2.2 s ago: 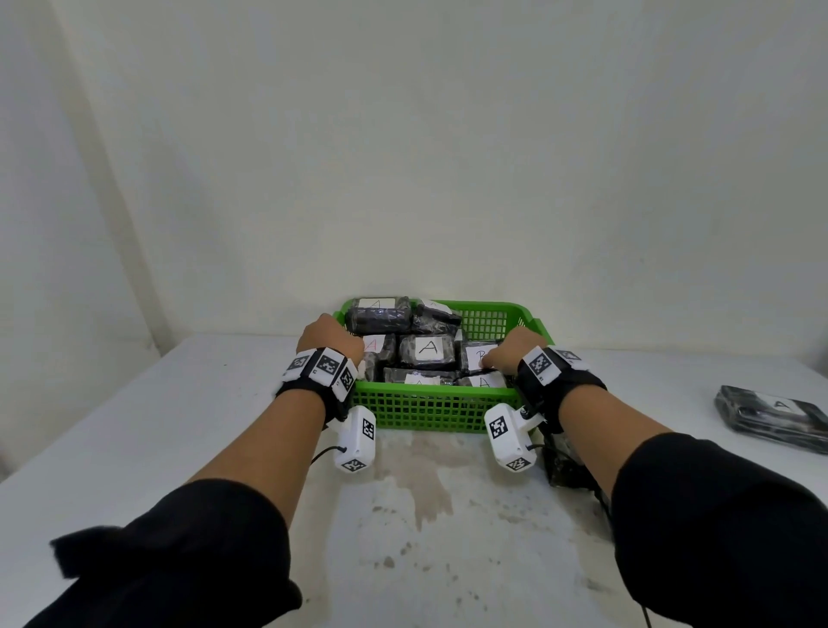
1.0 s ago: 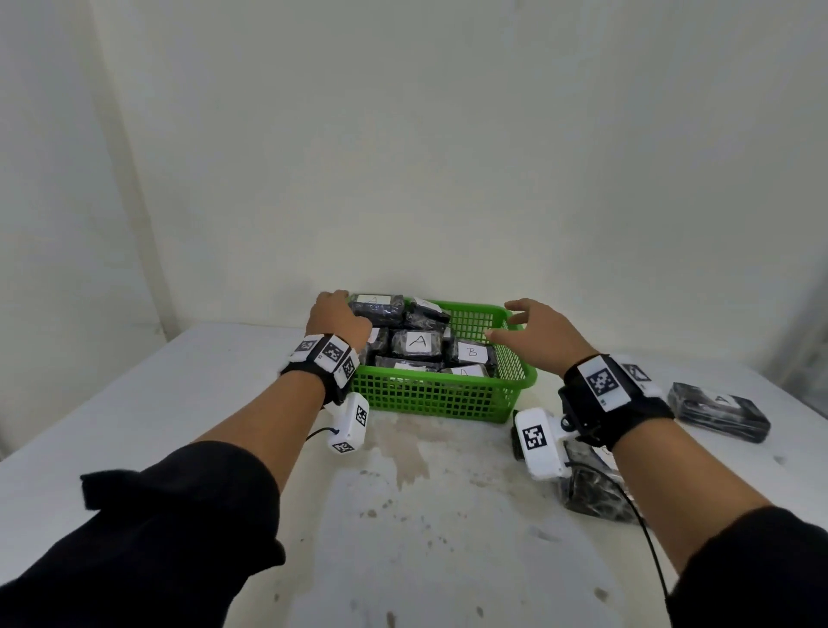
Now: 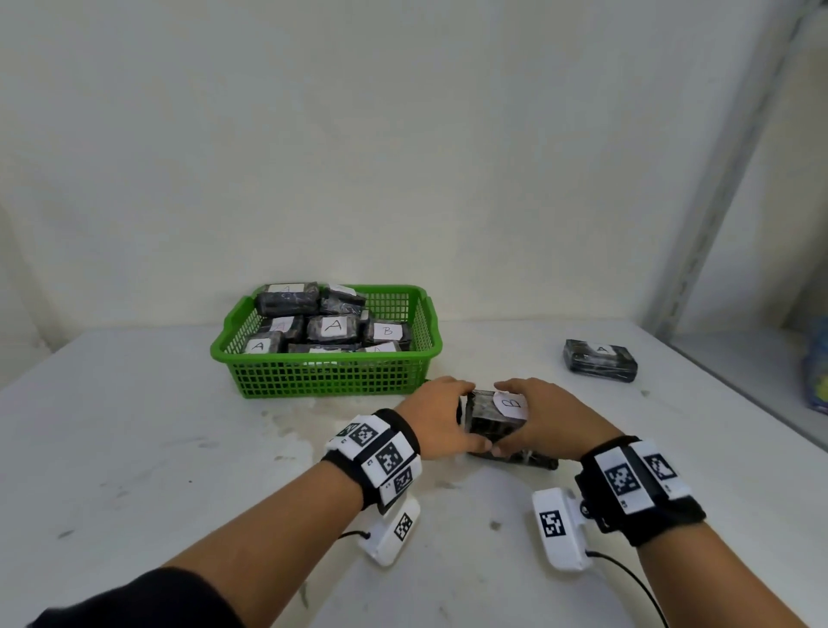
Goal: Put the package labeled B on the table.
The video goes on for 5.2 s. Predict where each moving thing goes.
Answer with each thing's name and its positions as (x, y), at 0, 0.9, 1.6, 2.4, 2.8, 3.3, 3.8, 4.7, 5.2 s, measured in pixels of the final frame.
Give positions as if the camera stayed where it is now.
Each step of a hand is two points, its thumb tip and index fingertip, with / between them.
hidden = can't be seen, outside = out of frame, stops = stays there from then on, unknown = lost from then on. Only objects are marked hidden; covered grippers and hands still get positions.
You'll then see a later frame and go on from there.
large black wrapped package labeled B: (498, 420) (440, 369) (368, 365) (372, 373) (374, 370) (370, 373) (367, 366) (373, 380) (369, 377)
left hand: (489, 444)/(473, 389) (430, 375)/(416, 346) (346, 364)/(345, 345) (350, 389)/(342, 343) (350, 371)/(340, 349) (348, 374)/(343, 350) (348, 399)/(338, 343) (342, 380)/(342, 354) (349, 410)/(338, 346)
right hand: (495, 452)/(497, 382) (445, 376)/(456, 338) (369, 359)/(382, 330) (372, 382)/(392, 335) (382, 369)/(398, 341) (373, 381)/(386, 354) (377, 365)/(389, 345) (379, 389)/(386, 350) (384, 359)/(388, 354)

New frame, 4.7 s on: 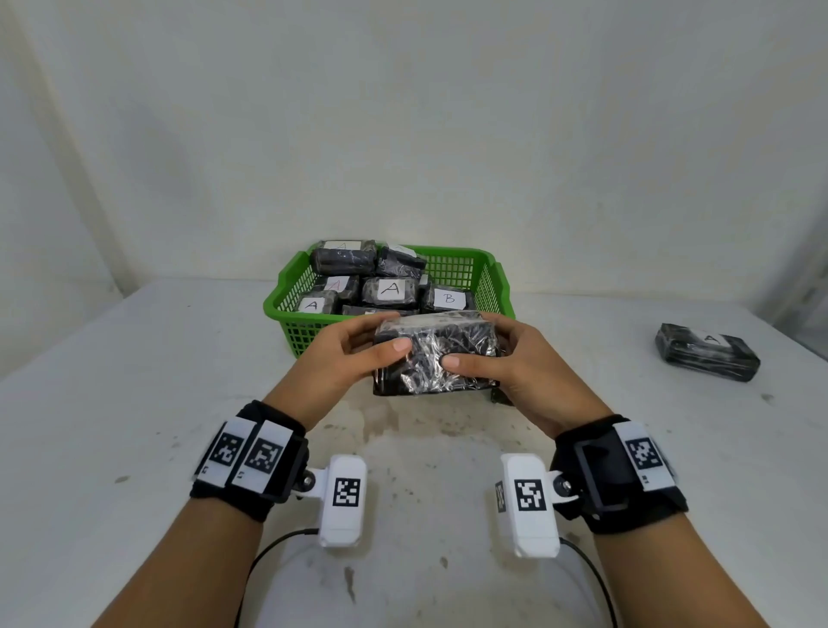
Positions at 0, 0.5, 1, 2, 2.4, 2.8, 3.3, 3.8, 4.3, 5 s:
large black wrapped package labeled B: (435, 352) (430, 348) (432, 360) (434, 334) (432, 333) (438, 340) (433, 345) (435, 346) (433, 346) (429, 340)
left hand: (404, 350)/(403, 320) (410, 385)/(400, 310) (414, 357)/(414, 333) (413, 374)/(405, 312) (418, 376)/(405, 309) (430, 392)/(411, 304) (420, 348)/(408, 318) (426, 370)/(416, 315) (426, 355)/(400, 289) (437, 377)/(417, 290)
right hand: (445, 364)/(453, 319) (454, 330)/(454, 324) (445, 340)/(449, 332) (475, 304)/(444, 308) (459, 324)/(431, 323) (432, 344)/(427, 322) (449, 337)/(443, 304) (433, 347)/(442, 302) (440, 345)/(433, 331) (446, 340)/(424, 343)

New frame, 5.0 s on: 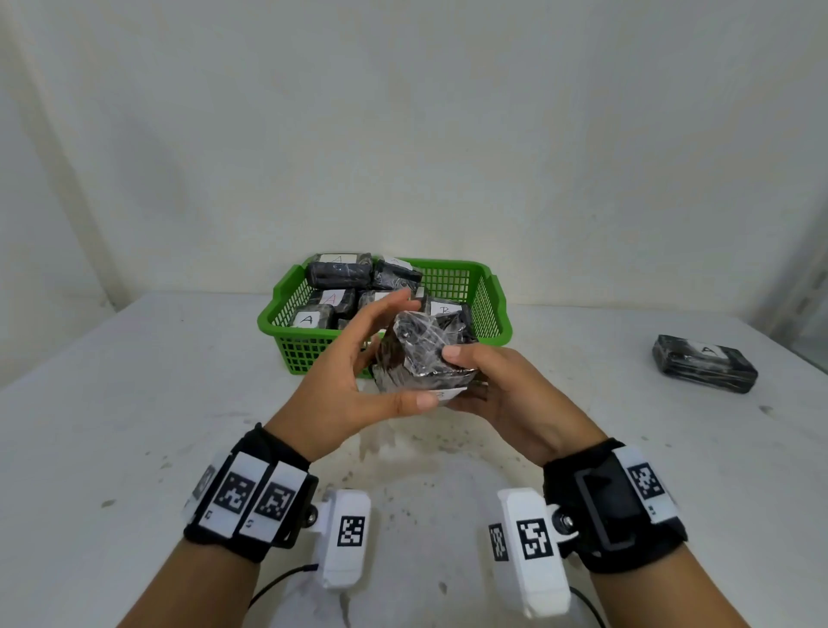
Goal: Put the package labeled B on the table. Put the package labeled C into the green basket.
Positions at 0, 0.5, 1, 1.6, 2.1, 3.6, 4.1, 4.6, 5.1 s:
large black wrapped package labeled B: (426, 356) (438, 354) (424, 360) (424, 355) (462, 352) (819, 408) (815, 407) (825, 403) (825, 403)
left hand: (434, 395)/(413, 305) (424, 372)/(414, 318) (415, 358)/(400, 329) (381, 319)/(414, 336) (445, 341)/(444, 339) outside/(779, 391) (822, 377)/(782, 391) (689, 389)/(650, 336) (517, 420)/(521, 392)
right hand: (443, 356)/(421, 359) (439, 351)/(436, 325) (421, 363)/(426, 325) (435, 367)/(442, 321) (479, 337)/(479, 324) outside outside (710, 357)/(743, 306) (547, 424)/(554, 359)

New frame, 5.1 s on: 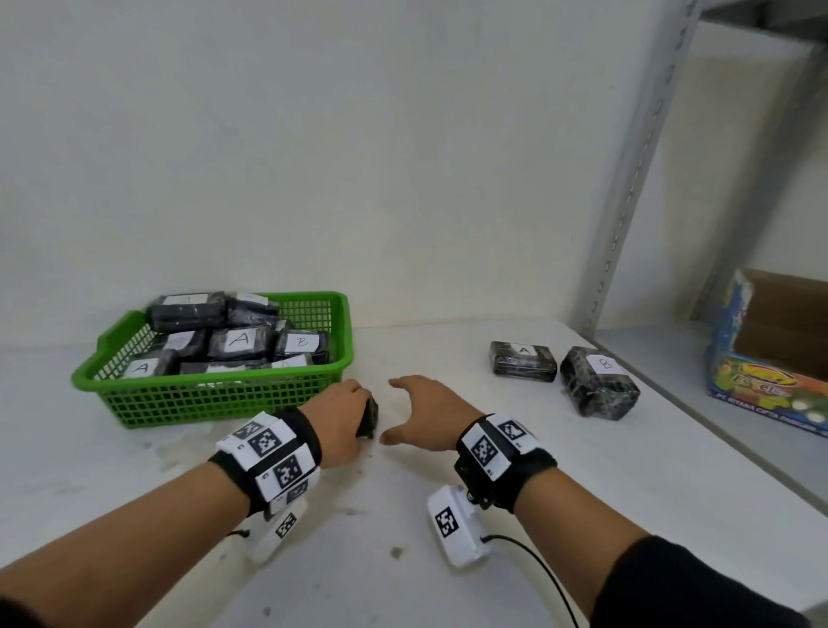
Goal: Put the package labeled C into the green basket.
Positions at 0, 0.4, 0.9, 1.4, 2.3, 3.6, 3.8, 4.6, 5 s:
small black wrapped package labeled C: (367, 417) (359, 421) (321, 381) (302, 395) (299, 398) (293, 399) (287, 387) (297, 385) (299, 389)
left hand: (357, 437)/(364, 410) (353, 432)/(356, 402) (309, 388)/(312, 359) (281, 395)/(287, 377) (282, 402)/(285, 378) (282, 412)/(284, 372) (283, 411)/(277, 371) (281, 400)/(281, 364) (283, 417)/(281, 366)
right hand: (382, 436)/(393, 376) (361, 438)/(355, 395) (322, 386)/(325, 361) (304, 392)/(302, 377) (299, 397)/(300, 374) (297, 397)/(301, 383) (287, 395)/(300, 377) (300, 404)/(306, 362) (299, 405)/(306, 362)

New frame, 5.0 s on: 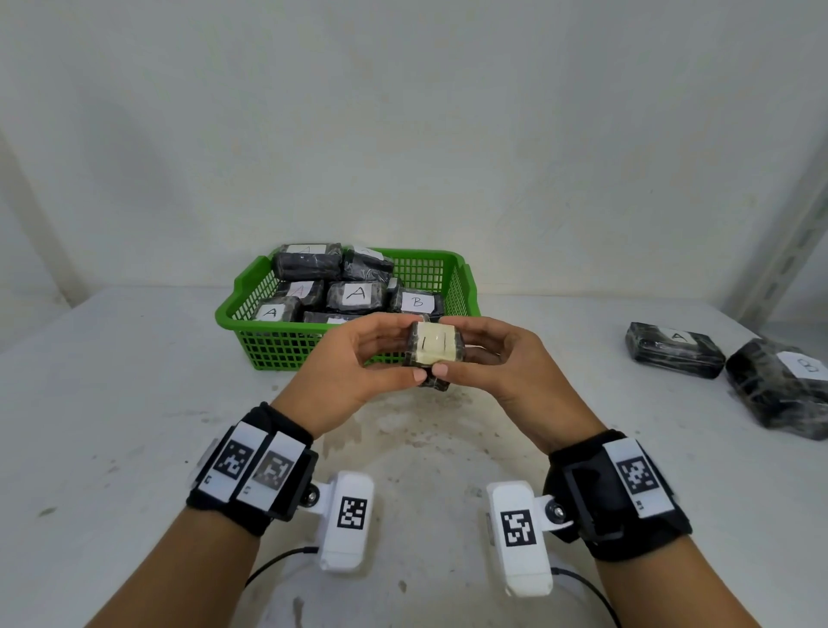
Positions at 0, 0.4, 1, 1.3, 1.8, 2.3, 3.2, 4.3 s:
left hand: (420, 380)/(418, 324) (425, 397)/(421, 327) (428, 402)/(427, 332) (434, 392)/(431, 319) (421, 366)/(416, 325) (443, 384)/(433, 331) (432, 382)/(435, 335) (434, 386)/(436, 340)
right hand: (438, 369)/(444, 322) (446, 356)/(437, 350) (443, 363)/(436, 349) (443, 360)/(445, 335) (454, 329)/(429, 345) (442, 347)/(454, 326) (445, 358)/(438, 345) (440, 359)/(440, 342)

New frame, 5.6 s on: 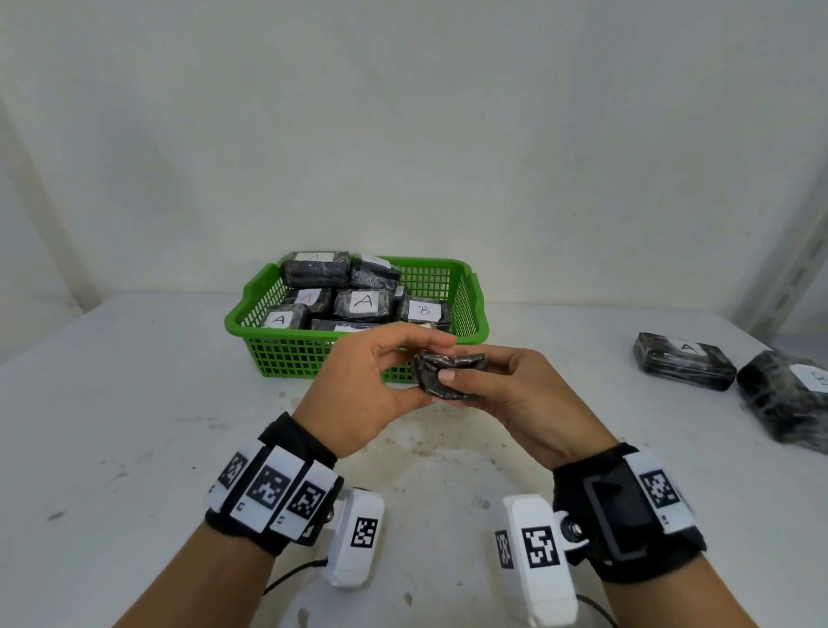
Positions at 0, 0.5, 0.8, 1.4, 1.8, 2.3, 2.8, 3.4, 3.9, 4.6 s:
small black wrapped package labeled C: (449, 374) (445, 375) (445, 368) (448, 369) (449, 364) (463, 357) (431, 364) (334, 288) (306, 280) (290, 283)
left hand: (447, 394)/(451, 343) (441, 392)/(444, 354) (434, 387)/(438, 349) (418, 376)/(437, 326) (434, 364)/(436, 324) (458, 382)/(440, 331) (405, 360)/(420, 340) (273, 263)/(269, 270) (264, 270)/(263, 276) (268, 287)/(263, 292)
right hand: (446, 379)/(439, 356) (442, 379)/(440, 359) (456, 371)/(444, 355) (460, 363)/(454, 353) (456, 361)/(463, 351) (463, 356)/(460, 332) (434, 353)/(427, 337) (329, 286)/(336, 284) (309, 281)/(320, 277) (296, 287)/(304, 283)

